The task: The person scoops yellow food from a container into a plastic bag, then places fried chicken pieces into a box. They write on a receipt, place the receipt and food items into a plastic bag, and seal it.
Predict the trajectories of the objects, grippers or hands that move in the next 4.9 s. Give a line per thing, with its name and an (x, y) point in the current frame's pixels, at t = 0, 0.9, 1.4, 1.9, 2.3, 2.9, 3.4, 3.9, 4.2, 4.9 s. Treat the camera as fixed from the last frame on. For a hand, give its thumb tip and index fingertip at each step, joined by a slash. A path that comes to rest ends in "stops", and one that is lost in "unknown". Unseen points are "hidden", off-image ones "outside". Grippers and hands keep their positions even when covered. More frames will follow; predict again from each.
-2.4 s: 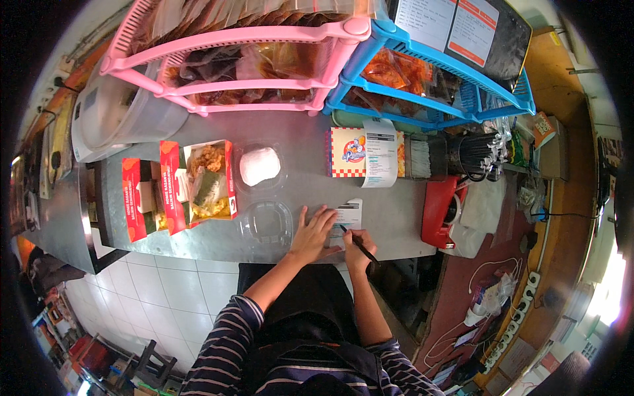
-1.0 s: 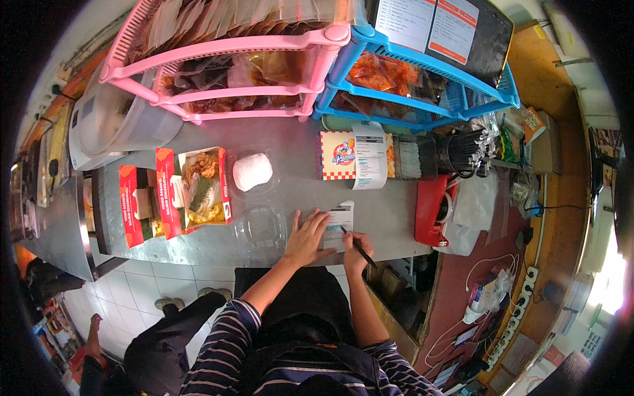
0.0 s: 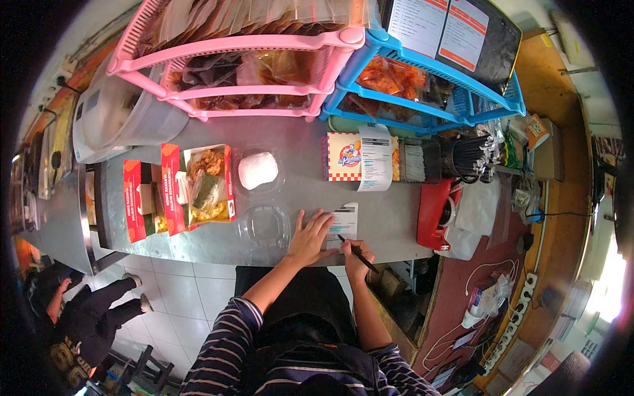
black pen: (359, 254) (473, 195) hidden hidden hidden hidden hidden hidden hidden hidden
white paper receipt: (342, 225) (356, 222) stops
clear plastic clamshell with wrapped rice: (259, 172) (259, 172) (265, 190) (287, 231) (301, 220) (286, 210) (285, 210) (300, 214) (298, 231) (280, 215)
left hand: (336, 251)/(330, 217) (301, 248)/(313, 229) (283, 252)/(287, 249) (266, 227)/(266, 216) (278, 233)/(278, 232) (271, 231)/(268, 232) (274, 236)/(275, 222) (293, 220)/(289, 213) (278, 232)/(299, 226) (267, 213)/(284, 209)
right hand: (344, 243)/(346, 245) (456, 191)/(459, 197) (446, 193)/(452, 194) (293, 239)/(308, 205) (314, 239)/(318, 237) (427, 231)/(434, 226) (420, 254)/(419, 252) (324, 239)/(329, 244) (312, 241)/(320, 249) (408, 180)/(412, 171)

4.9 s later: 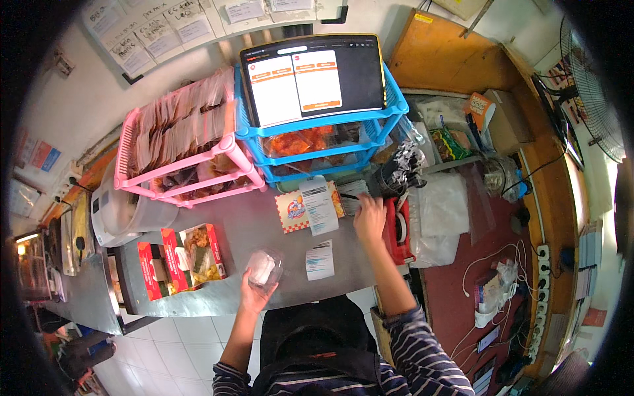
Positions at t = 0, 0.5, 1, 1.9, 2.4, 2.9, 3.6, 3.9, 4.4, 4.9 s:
white paper receipt: (319, 260) (319, 260) (319, 260) (319, 260) (319, 260) (319, 260) (319, 260) (319, 260) (274, 247) (275, 266)
clear plastic clamshell with wrapped rice: (263, 269) (283, 259) (326, 254) (319, 264) (324, 276) (319, 272) (269, 251) stops
left hand: (248, 268)/(263, 264) (266, 259)/(283, 256) (312, 252)/(323, 251) (305, 267)/(318, 261) (304, 279)/(327, 274) (302, 272)/(323, 268) (261, 256)/(247, 250) (307, 278)/(295, 274) (279, 260)/(272, 251) (276, 269)/(267, 248)
right hand: (357, 213)/(357, 204) (395, 212)/(399, 206) (401, 246)/(407, 240) (337, 272)/(349, 277) (352, 275)/(356, 268) (330, 299)/(336, 275) (410, 250)/(414, 243) (404, 274)/(402, 272) (417, 257)/(419, 257) (264, 257)/(272, 249)

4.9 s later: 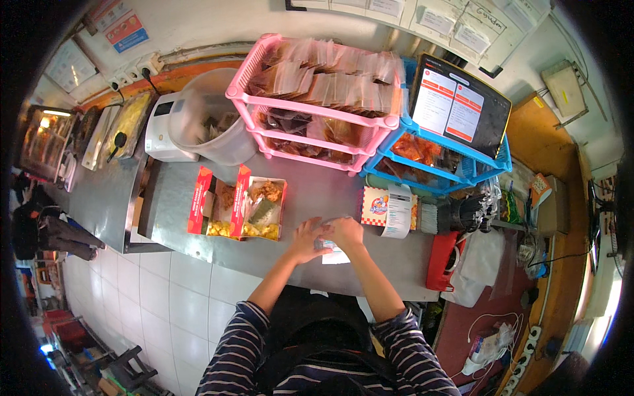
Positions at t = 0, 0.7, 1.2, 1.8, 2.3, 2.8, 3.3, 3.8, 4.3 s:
white paper receipt: (333, 248) (342, 252) (410, 260) stops
clear plastic clamshell with wrapped rice: (328, 236) (342, 253) (407, 258) stops
red cardboard meal box: (261, 207) (261, 207) (283, 225) (309, 275) (310, 270) (303, 271) (334, 262) (334, 270) (322, 213)
left hand: (330, 252)/(331, 229) (305, 245)/(309, 223) (274, 259)/(271, 262) (269, 293)/(279, 278) (296, 251)/(297, 243) (304, 262)/(301, 244) (323, 276)/(319, 249) (323, 283)/(318, 264) (209, 218)/(198, 212)
right hand: (325, 237)/(336, 232) (337, 253)/(347, 240) (318, 255)/(325, 243) (319, 302)/(319, 285) (337, 270)/(348, 268) (447, 279)/(448, 278) (438, 288)/(441, 288) (345, 254)/(368, 236) (309, 234)/(294, 211)

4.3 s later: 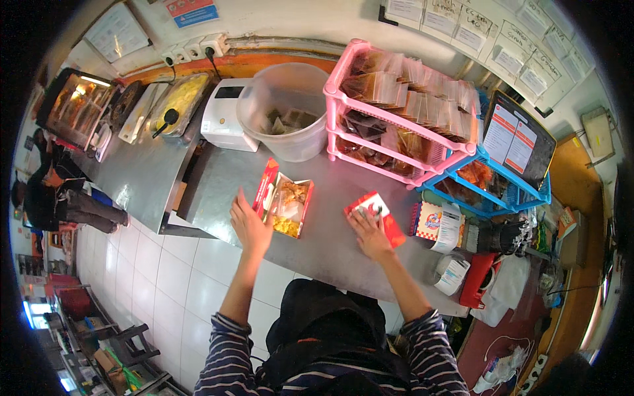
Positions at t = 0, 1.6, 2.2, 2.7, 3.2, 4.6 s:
red cardboard meal box: (375, 221) (389, 196) stops
red cardboard meal box: (284, 203) (342, 281) (395, 273) (405, 282) (364, 206) (370, 189)
large clear plastic bag: (503, 287) (503, 287) (503, 287) (503, 287) (503, 283) (556, 336)
left hand: (271, 211)/(259, 203) (332, 270)/(333, 259) (376, 282)/(381, 259) (384, 289)/(394, 266) (346, 212)/(346, 212) (484, 289)/(482, 282)
right hand: (361, 240)/(352, 215) (464, 301)/(465, 301) (479, 308)/(478, 307) (416, 271)/(427, 263) (487, 284)/(490, 280) (570, 355)/(567, 351)

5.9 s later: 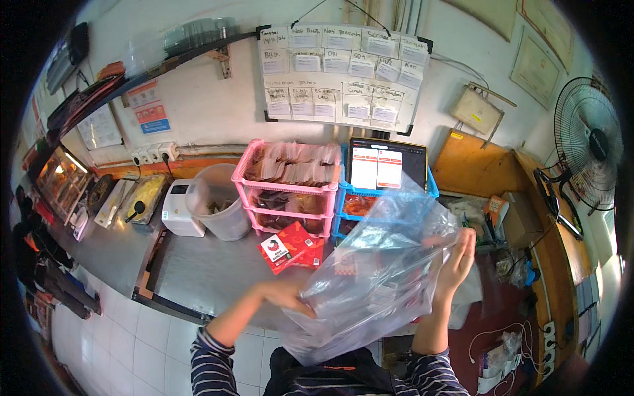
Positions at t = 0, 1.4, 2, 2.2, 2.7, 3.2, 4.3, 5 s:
large clear plastic bag: (371, 277) (306, 282) (367, 281) (376, 298) (412, 263) (420, 250) (352, 267) (228, 281)
left hand: (315, 319)/(315, 312) (317, 286)/(313, 290) (320, 271)/(315, 277) (337, 270)/(332, 276) (338, 256)/(329, 251) (360, 273)/(358, 264) (329, 264)/(317, 258) (227, 298)/(217, 299)
right hand: (460, 234)/(445, 237) (355, 301)/(356, 301) (410, 291)/(412, 292) (399, 290)/(397, 289) (455, 276)/(462, 278) (446, 238)/(450, 234) (343, 280)/(343, 271) (301, 269)/(278, 237)

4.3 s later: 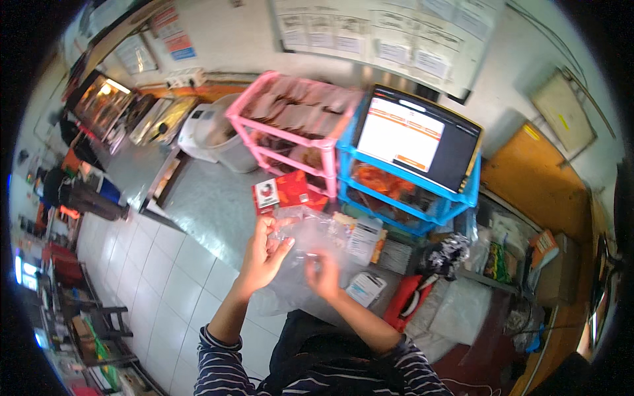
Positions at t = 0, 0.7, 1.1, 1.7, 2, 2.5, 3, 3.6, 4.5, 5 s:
red cardboard meal box: (313, 201) (313, 201) (313, 201) (313, 201) (313, 201) (313, 201) (313, 201) (313, 201) (247, 202) (236, 234)
red cardboard meal box: (280, 192) (289, 202) (252, 215) (223, 230) (233, 235) (250, 245) (248, 247) (225, 232) (174, 227) hidden
large clear plastic bag: (302, 257) (202, 233) (194, 228) (170, 215) (149, 212) (159, 220) (181, 226) (181, 218) (171, 227) (183, 225)
left hand: (287, 240)/(274, 229) (190, 238)/(181, 236) (191, 229)/(184, 225) (160, 242)/(152, 235) (153, 238)/(146, 230) (156, 211)/(149, 202) (165, 209)/(161, 184) (171, 230)/(168, 197) (156, 234)/(158, 216) (154, 231)/(169, 231)
right hand: (314, 258)/(317, 249) (295, 222)/(281, 181) (260, 238)/(257, 185) (227, 256)/(204, 225) (267, 277)/(246, 244) (283, 294)/(273, 257) (250, 263)/(244, 229) (238, 254)/(226, 239) (257, 230)/(252, 168) (239, 257)/(220, 221)

